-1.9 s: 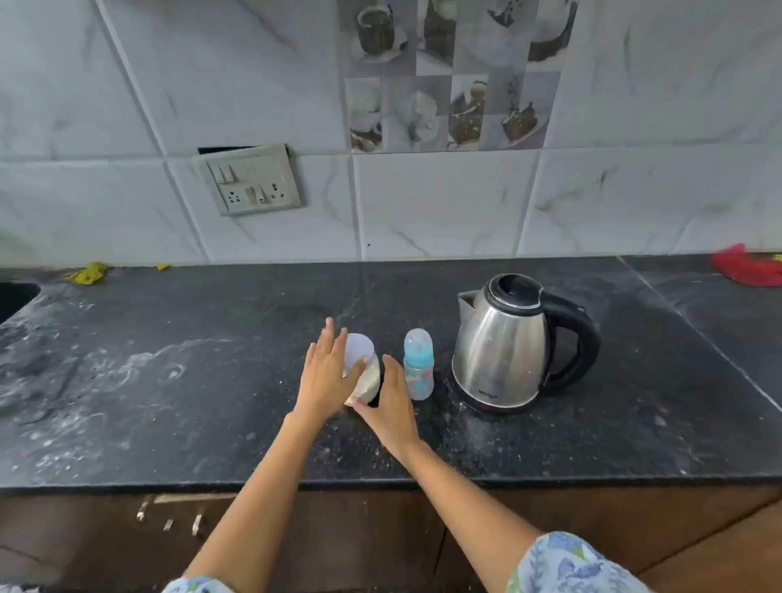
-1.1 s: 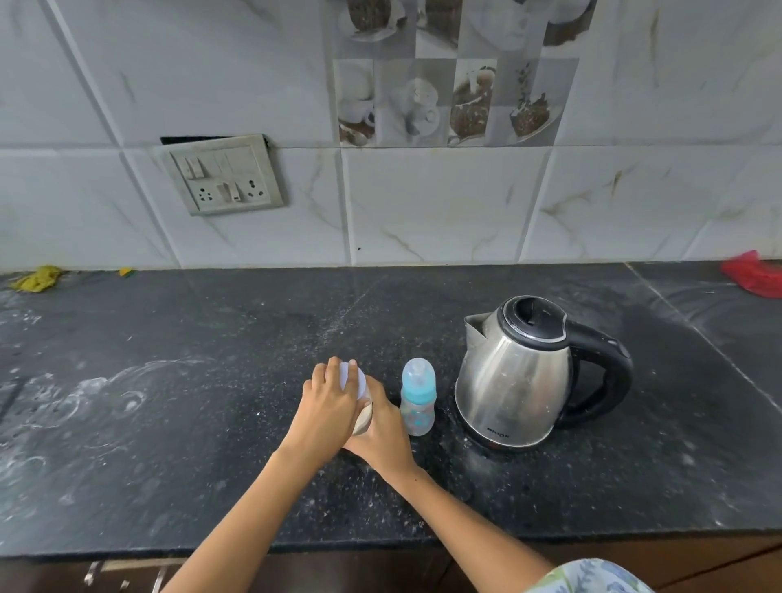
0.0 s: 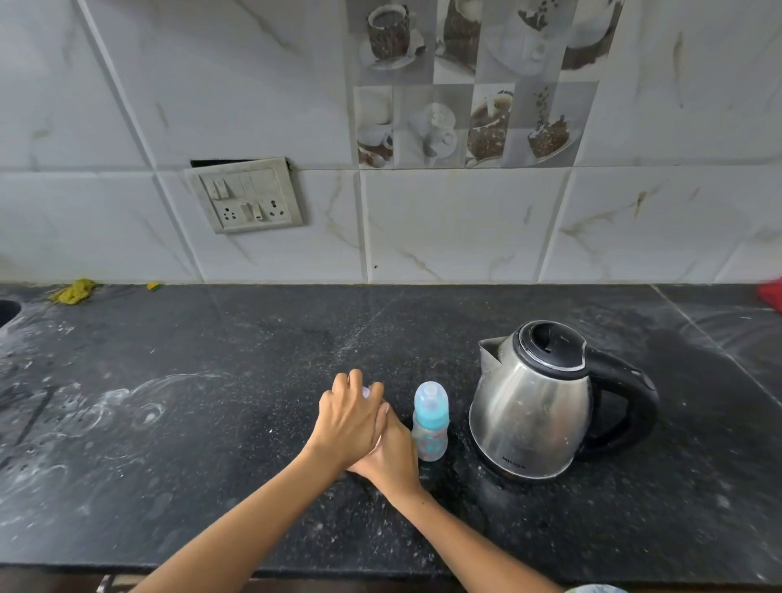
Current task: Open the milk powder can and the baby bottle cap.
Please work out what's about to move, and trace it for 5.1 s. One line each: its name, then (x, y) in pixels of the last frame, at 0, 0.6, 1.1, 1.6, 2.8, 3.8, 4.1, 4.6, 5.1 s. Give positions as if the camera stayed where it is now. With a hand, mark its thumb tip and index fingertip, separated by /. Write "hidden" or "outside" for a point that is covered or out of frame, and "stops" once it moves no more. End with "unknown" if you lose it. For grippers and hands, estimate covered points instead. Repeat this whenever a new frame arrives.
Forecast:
clear jar of milk powder: hidden (363, 441) (355, 443) (347, 445) (349, 436) (355, 425) stops
round lavender jar lid: (359, 394) (357, 398) (355, 402) (343, 412) (354, 388) (334, 516) stops
left hand: (382, 408)/(361, 412) (372, 398)/(347, 403) (375, 412)/(358, 407) (352, 431)/(323, 390) (372, 408)/(363, 353) (421, 467)/(409, 420) (428, 424)/(453, 381) (444, 413)/(437, 382) (443, 417)/(441, 387)
right hand: (338, 446)/(358, 408) (326, 461)/(354, 407) (322, 453)/(344, 407) (317, 460)/(357, 402) (320, 461)/(366, 400) (425, 451)/(457, 416) (421, 441)/(427, 406) (416, 440)/(434, 403) (412, 437)/(433, 411)

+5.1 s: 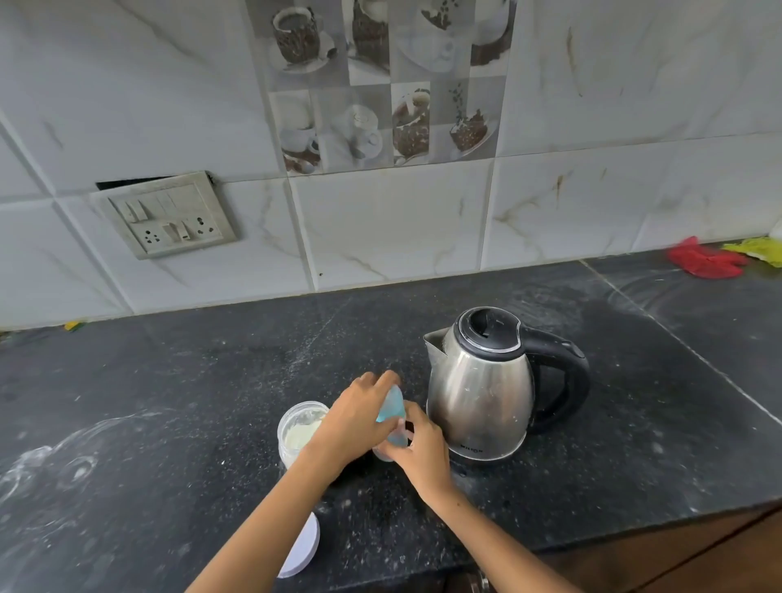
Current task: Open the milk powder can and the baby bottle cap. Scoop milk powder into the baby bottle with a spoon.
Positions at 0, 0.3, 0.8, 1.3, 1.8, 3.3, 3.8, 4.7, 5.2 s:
clear jar of milk powder: (303, 438) (303, 438) (303, 438) (312, 442) (324, 443) (336, 436) (329, 438) (329, 446) (325, 448)
blue bottle cap with clear dome: (390, 405) (371, 394) (395, 504) stops
small light blue scoop: (320, 430) (320, 430) (320, 430) (320, 430) hidden (345, 421) (352, 418) (341, 406) (402, 399)
left hand: (397, 416)/(393, 386) (388, 408)/(370, 382) (404, 518)/(402, 470) (346, 445)/(287, 408) (368, 447)/(317, 404) (371, 452)/(320, 421) (364, 451)/(311, 425) (360, 450)/(305, 406) (413, 444)/(353, 384)
right hand: (369, 442)/(389, 412) (361, 452)/(390, 411) (413, 424)/(400, 405) (348, 387)/(334, 386) (333, 427)/(332, 412) (359, 411)/(358, 408) (366, 409)/(364, 405) (362, 403)/(362, 400) (422, 409)/(422, 405)

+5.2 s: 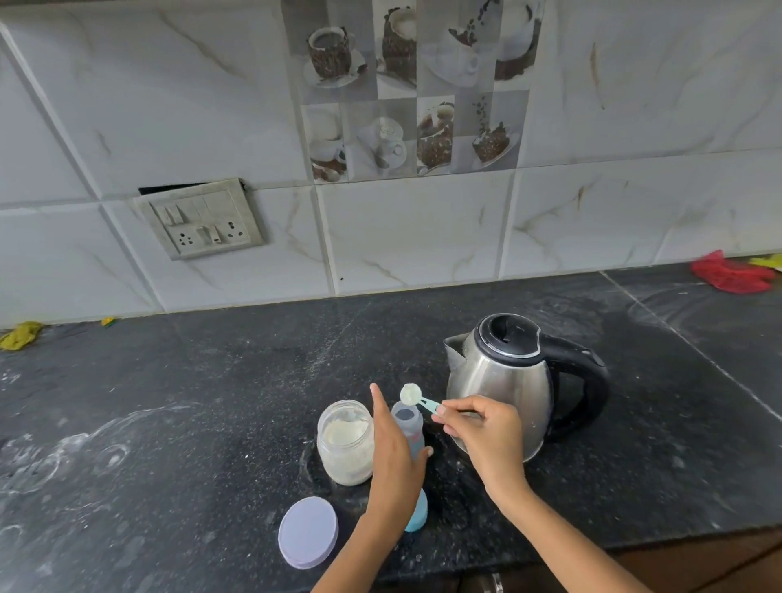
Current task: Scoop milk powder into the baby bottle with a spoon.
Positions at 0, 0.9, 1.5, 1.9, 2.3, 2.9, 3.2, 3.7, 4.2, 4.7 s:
clear patterned baby bottle: (409, 433) (410, 434) (410, 438) (413, 438) (417, 435) (421, 434) (422, 432) (417, 435) (408, 454) (408, 454)
small light blue scoop: (423, 400) (422, 418) (416, 420) (419, 420) (427, 421) (429, 418) (436, 412) (421, 418) (401, 405) (355, 429)
left hand: (432, 445)/(376, 384) (419, 444)/(386, 392) (423, 445)/(392, 406) (427, 444)/(397, 409) (427, 450)/(407, 410) (429, 446)/(407, 409) (428, 446)/(405, 414) (427, 444)/(403, 417) (392, 450)/(376, 431) (403, 487)/(388, 464)
right hand: (442, 410)/(442, 406) (437, 414)/(434, 410) (433, 434)/(424, 430) (439, 432)/(435, 427) (450, 416)/(429, 413) (453, 430)/(437, 425) (451, 405)/(440, 397) (441, 419)/(428, 415) (418, 409)/(415, 400) (373, 408)/(376, 399)

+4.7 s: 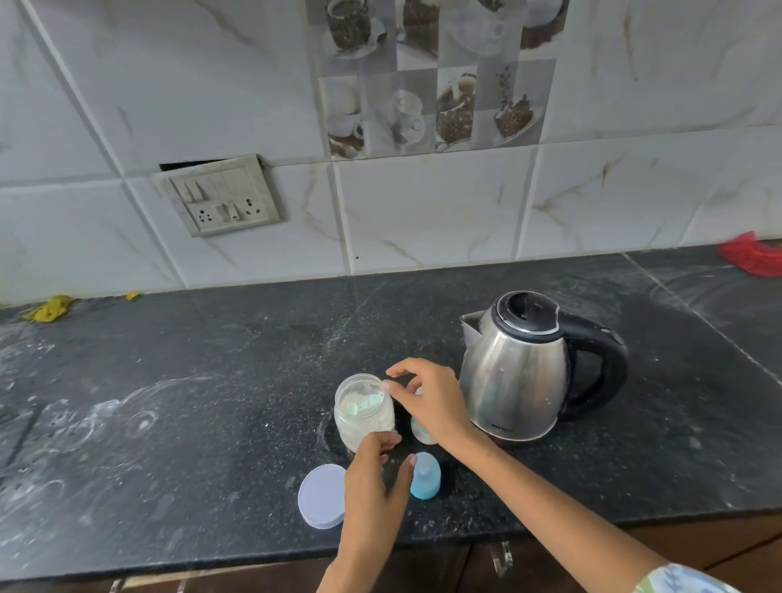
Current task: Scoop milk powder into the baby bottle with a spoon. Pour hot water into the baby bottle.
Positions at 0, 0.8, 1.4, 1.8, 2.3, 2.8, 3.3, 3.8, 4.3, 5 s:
clear patterned baby bottle: (422, 430) (450, 407) (477, 395) (479, 387) (475, 389) stops
steel kettle with black handle: (517, 368) (518, 370) (551, 365) (569, 366) (570, 369) (566, 365) (567, 365) stops
left hand: (417, 456)/(403, 434) (446, 423)/(411, 387) (464, 419)/(449, 385) (468, 417)/(461, 379) stops
right hand: (389, 382)/(391, 373) (576, 350)/(578, 319) (569, 330)/(562, 291) (553, 327)/(539, 294) (539, 330)/(522, 300) (531, 326)/(512, 298) stops

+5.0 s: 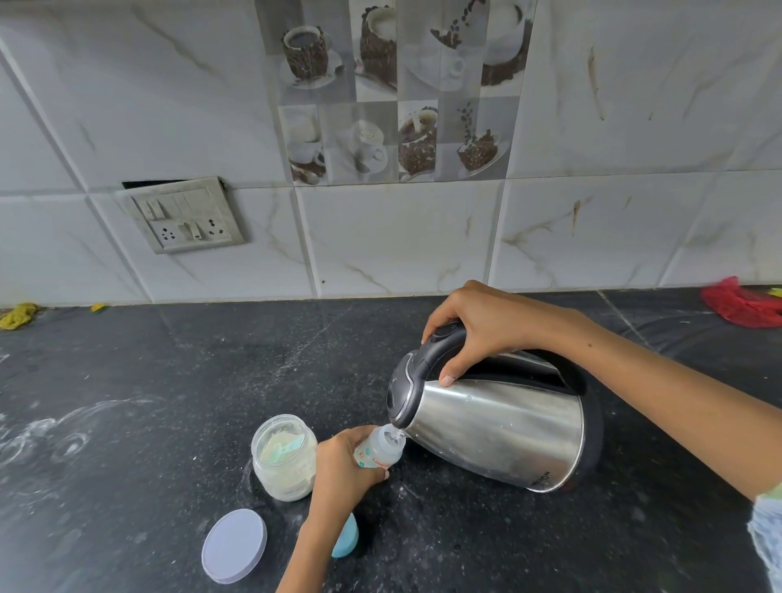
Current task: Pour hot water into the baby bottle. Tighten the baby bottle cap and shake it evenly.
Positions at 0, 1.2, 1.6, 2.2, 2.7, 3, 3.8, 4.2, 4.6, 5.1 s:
clear patterned baby bottle: (380, 449) (372, 454) (373, 457) (364, 468) (325, 472) (329, 474) (354, 497) (357, 499) (350, 493) (348, 483)
blue bottle cap with clear dome: (346, 536) (346, 536) (346, 536) (346, 536) (346, 536) (344, 526) (423, 508) (421, 512) (424, 497) (383, 395)
steel kettle with black handle: (491, 425) (463, 420) (458, 420) (451, 425) stops
left hand: (389, 473)/(384, 429) (386, 471)/(364, 437) (388, 473)/(366, 440) (380, 483)/(357, 449) (342, 487)/(314, 446) (349, 492)/(321, 453) (362, 521)/(348, 462) (377, 523)/(358, 466) (360, 502)/(353, 466) (348, 480)/(362, 442)
right hand: (439, 384)/(425, 352) (485, 381)/(483, 335) (497, 399)/(507, 358) (504, 407)/(519, 385) (337, 555)/(349, 497) (340, 554)/(349, 502) (411, 536)/(423, 483) (409, 538)/(419, 486) (411, 522)/(426, 468) (386, 410)/(381, 359)

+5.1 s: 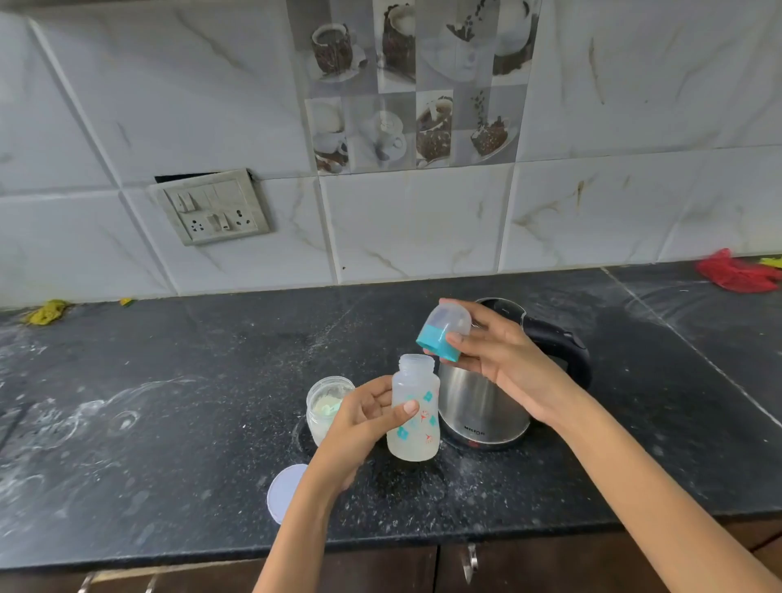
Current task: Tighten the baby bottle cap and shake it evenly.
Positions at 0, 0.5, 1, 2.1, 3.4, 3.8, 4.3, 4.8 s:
clear patterned baby bottle: (414, 411) (416, 399) (411, 402) (420, 381) (439, 398) (432, 416) (422, 411) (438, 393)
blue bottle cap with clear dome: (444, 331) (420, 328) (413, 333) (391, 317) (413, 337) (412, 348) (403, 346) (402, 337)
left hand: (417, 405)/(421, 380) (423, 392)/(422, 362) (416, 392)/(416, 362) (401, 353)/(402, 334) (445, 367)/(407, 309) (442, 365)/(421, 324) (430, 365)/(406, 318) (402, 329)/(403, 305)
right hand: (450, 340)/(436, 304) (394, 357)/(409, 324) (408, 354)/(404, 313) (396, 387)/(411, 340) (406, 385)/(425, 331) (402, 401)/(406, 369) (401, 413)/(406, 375) (410, 387)/(413, 358)

